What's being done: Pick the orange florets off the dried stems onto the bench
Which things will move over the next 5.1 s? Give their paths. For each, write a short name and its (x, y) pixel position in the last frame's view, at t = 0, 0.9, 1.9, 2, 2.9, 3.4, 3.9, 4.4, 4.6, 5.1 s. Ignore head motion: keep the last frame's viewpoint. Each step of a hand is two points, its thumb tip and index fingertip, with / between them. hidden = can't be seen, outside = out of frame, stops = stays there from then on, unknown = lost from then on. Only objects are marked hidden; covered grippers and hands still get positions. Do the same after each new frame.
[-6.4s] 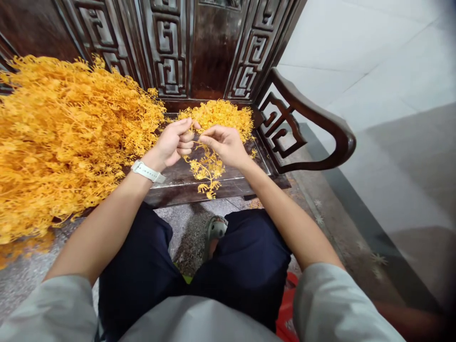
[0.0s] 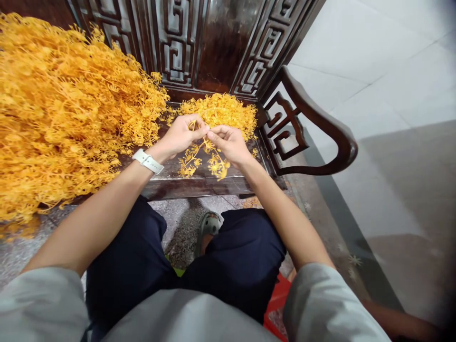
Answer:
orange floret sprig with branching stem: (202, 149) (189, 130) (184, 135) (187, 135) (211, 145) (214, 128) (218, 119) (206, 116) (201, 109) (211, 131)
left hand: (211, 132)/(202, 133) (202, 112)/(194, 116) (171, 72)/(201, 103) (172, 73)/(200, 99) (214, 150)/(204, 153) (214, 136)/(208, 128) (228, 124)/(222, 109) (211, 87)/(213, 109) (219, 99)/(217, 106) (220, 135)/(214, 143)
right hand: (206, 134)/(207, 138) (208, 130)/(200, 131) (196, 150)/(197, 148) (201, 143)/(203, 145) (260, 115)/(259, 126) (249, 108)/(245, 121) (268, 106)/(257, 115) (224, 112)/(227, 115) (228, 105)/(230, 111) (232, 114)/(238, 121)

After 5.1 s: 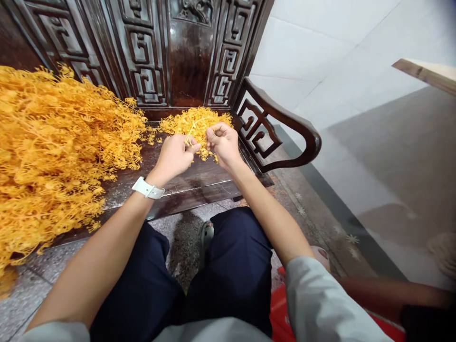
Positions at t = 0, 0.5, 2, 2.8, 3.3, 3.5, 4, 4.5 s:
orange floret sprig with branching stem: (191, 145) (168, 138) (170, 140) (159, 131) (177, 147) (151, 136) (166, 130) (187, 142)
left hand: (199, 147)/(196, 155) (177, 139)/(175, 145) (182, 135)/(178, 145) (172, 127)/(170, 138) (184, 136)/(171, 149) (160, 125)/(148, 138) (176, 126)/(176, 144) (189, 137)/(188, 147)
right hand: (207, 127)/(214, 133) (212, 123)/(208, 129) (186, 136)/(194, 148) (200, 132)/(200, 132) (196, 149)/(203, 159) (217, 220)/(211, 218) (206, 140)/(205, 140) (194, 141)/(198, 141)

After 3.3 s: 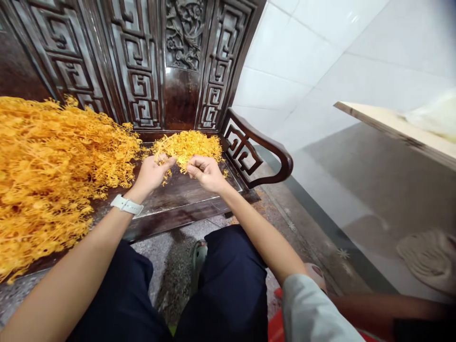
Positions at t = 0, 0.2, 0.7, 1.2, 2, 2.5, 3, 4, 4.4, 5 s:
orange floret sprig with branching stem: (168, 166) (145, 156) (159, 151) (177, 162) (160, 157) (168, 166) (154, 158) (154, 161) (169, 164) (160, 148)
left hand: (175, 157)/(162, 168) (153, 147)/(142, 158) (168, 149)/(167, 164) (180, 158)/(179, 166) (163, 149)/(163, 157) (173, 154)/(168, 160) (157, 141)/(154, 150) (154, 143)/(155, 152) (170, 144)/(173, 150) (160, 140)/(167, 147)
right hand: (184, 169)/(191, 177) (198, 229)/(195, 229) (195, 160)/(194, 160) (183, 161)/(188, 161) (190, 150)/(195, 153) (167, 163)/(176, 175) (166, 164)/(170, 172) (182, 145)/(182, 156) (173, 160)/(177, 165) (190, 155)/(190, 161)

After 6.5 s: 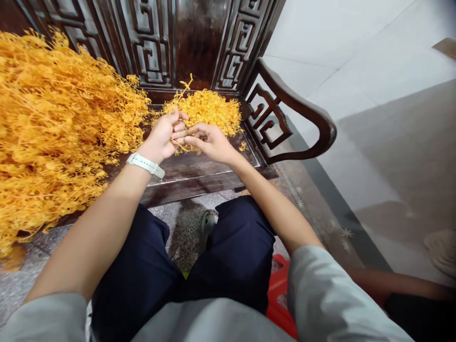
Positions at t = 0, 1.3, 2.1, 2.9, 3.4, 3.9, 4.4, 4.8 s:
orange floret sprig with branching stem: (180, 125) (154, 137) (159, 121) (143, 125) (159, 124) (149, 128) (147, 126) (164, 131)
left hand: (181, 105)/(182, 117) (146, 117)/(149, 119) (156, 95)/(158, 103) (129, 99)/(136, 109) (131, 104)/(138, 107) (121, 104)/(121, 106) (121, 102)/(124, 107) (161, 103)/(161, 114)
right hand: (185, 139)/(188, 141) (169, 168)/(176, 170) (185, 125)/(183, 132) (199, 142)/(206, 139) (170, 139)/(169, 141) (169, 167)/(177, 169) (205, 124)/(203, 132) (182, 128)/(189, 137)

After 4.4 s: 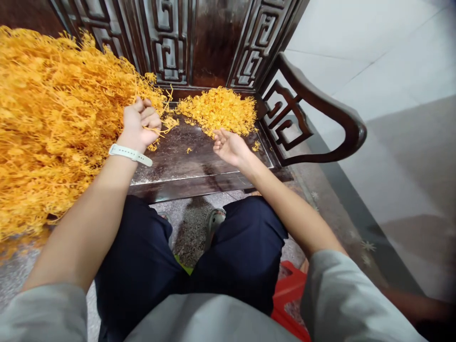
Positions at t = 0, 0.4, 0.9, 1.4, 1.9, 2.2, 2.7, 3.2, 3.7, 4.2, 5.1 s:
orange floret sprig with branching stem: (161, 122) (178, 127) (189, 136) (169, 121) (187, 127) (201, 136) (208, 137) (178, 124) (187, 125) (226, 147) (279, 215)
left hand: (138, 97)/(141, 102) (176, 99)/(176, 110) (187, 116)/(185, 121) (161, 96)/(162, 106) (183, 108)/(183, 117) (202, 117)/(203, 124) (208, 113)/(209, 122) (178, 99)/(178, 110) (188, 91)/(196, 109) (232, 124)/(236, 120) (216, 137)/(214, 138)
right hand: (219, 120)/(217, 128) (196, 124)/(202, 133) (216, 125)/(221, 130) (232, 116)/(230, 126) (206, 131)/(208, 135) (223, 119)/(221, 122) (246, 97)/(241, 103) (258, 110)/(256, 110) (256, 103)/(253, 110) (225, 145)/(220, 144) (286, 212)/(284, 216)

